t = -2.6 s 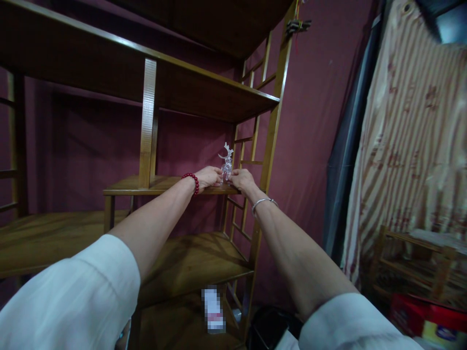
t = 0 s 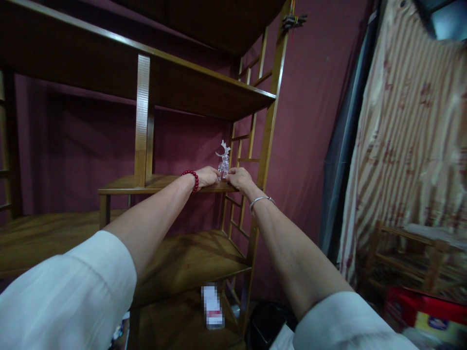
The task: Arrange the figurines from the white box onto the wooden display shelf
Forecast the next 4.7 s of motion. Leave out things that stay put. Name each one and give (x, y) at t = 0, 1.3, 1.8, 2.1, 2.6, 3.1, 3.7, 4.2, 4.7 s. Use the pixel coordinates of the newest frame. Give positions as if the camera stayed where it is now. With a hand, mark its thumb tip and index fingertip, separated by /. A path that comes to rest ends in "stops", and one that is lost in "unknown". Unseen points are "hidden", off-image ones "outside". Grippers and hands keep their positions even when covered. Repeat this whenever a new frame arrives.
left hand: (219, 185)/(226, 181) (220, 185)/(227, 181) (219, 185)/(226, 180) (219, 185)/(226, 181) (219, 184)/(225, 181) (220, 184)/(225, 181) (217, 181)/(220, 180) (216, 199)/(227, 187) (203, 227)/(216, 222)
right hand: (226, 178)/(225, 177) (226, 177)/(226, 177) (225, 177)/(226, 177) (226, 177)/(226, 176) (226, 177)/(226, 177) (228, 177)/(228, 174) (237, 180)/(234, 175) (245, 176)/(239, 185) (219, 211)/(216, 227)

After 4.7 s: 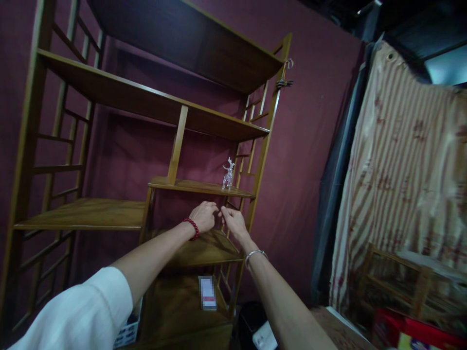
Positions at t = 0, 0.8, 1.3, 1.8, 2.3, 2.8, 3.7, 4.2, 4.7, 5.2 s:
left hand: (211, 215)/(220, 214) (182, 264)/(195, 254) (156, 292)/(172, 273) (127, 328)/(149, 305) outside/(120, 329) outside/(106, 340) outside/(108, 330) (104, 329)/(105, 331) outside/(105, 336) outside/(105, 337)
right hand: (222, 207)/(219, 217) (191, 253)/(184, 254) (164, 279)/(155, 275) (139, 310)/(134, 309) (111, 338)/(106, 335) unknown

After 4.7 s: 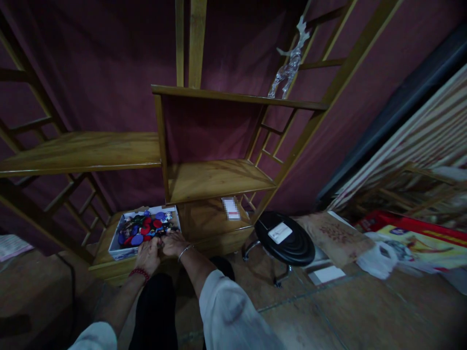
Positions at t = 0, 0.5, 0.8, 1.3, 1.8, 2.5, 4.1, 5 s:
left hand: (153, 253)/(160, 245) (152, 256)/(160, 245) (152, 257)/(160, 245) (153, 256)/(160, 245) (153, 255)/(160, 246) (153, 254)/(160, 246) (146, 235)/(149, 233) (149, 236)/(153, 223)
right hand: (162, 248)/(161, 245) (161, 250)/(161, 245) (162, 250)/(161, 245) (160, 253)/(161, 246) (159, 253)/(160, 246) (160, 253)/(161, 246) (159, 237)/(159, 234) (160, 238)/(154, 231)

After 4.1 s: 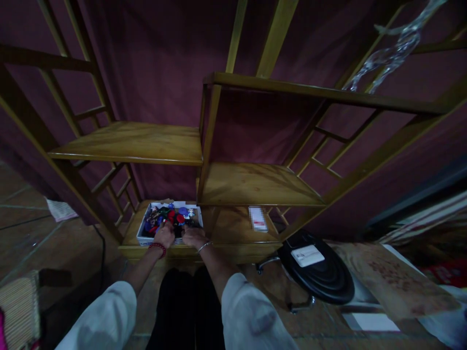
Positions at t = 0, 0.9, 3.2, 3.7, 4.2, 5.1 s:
left hand: (170, 230)/(173, 228) (172, 232)/(177, 219) unknown

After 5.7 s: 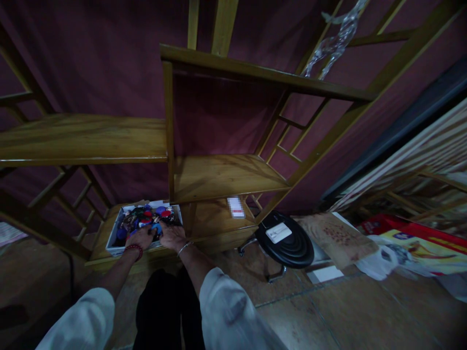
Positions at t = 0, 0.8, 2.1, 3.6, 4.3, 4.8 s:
left hand: (155, 229)/(153, 231) (150, 233)/(153, 227) (155, 231)/(152, 229) (147, 231)/(150, 225) (141, 226)/(134, 216) (137, 224)/(132, 218)
right hand: (159, 238)/(158, 224) (161, 237)/(156, 234) stops

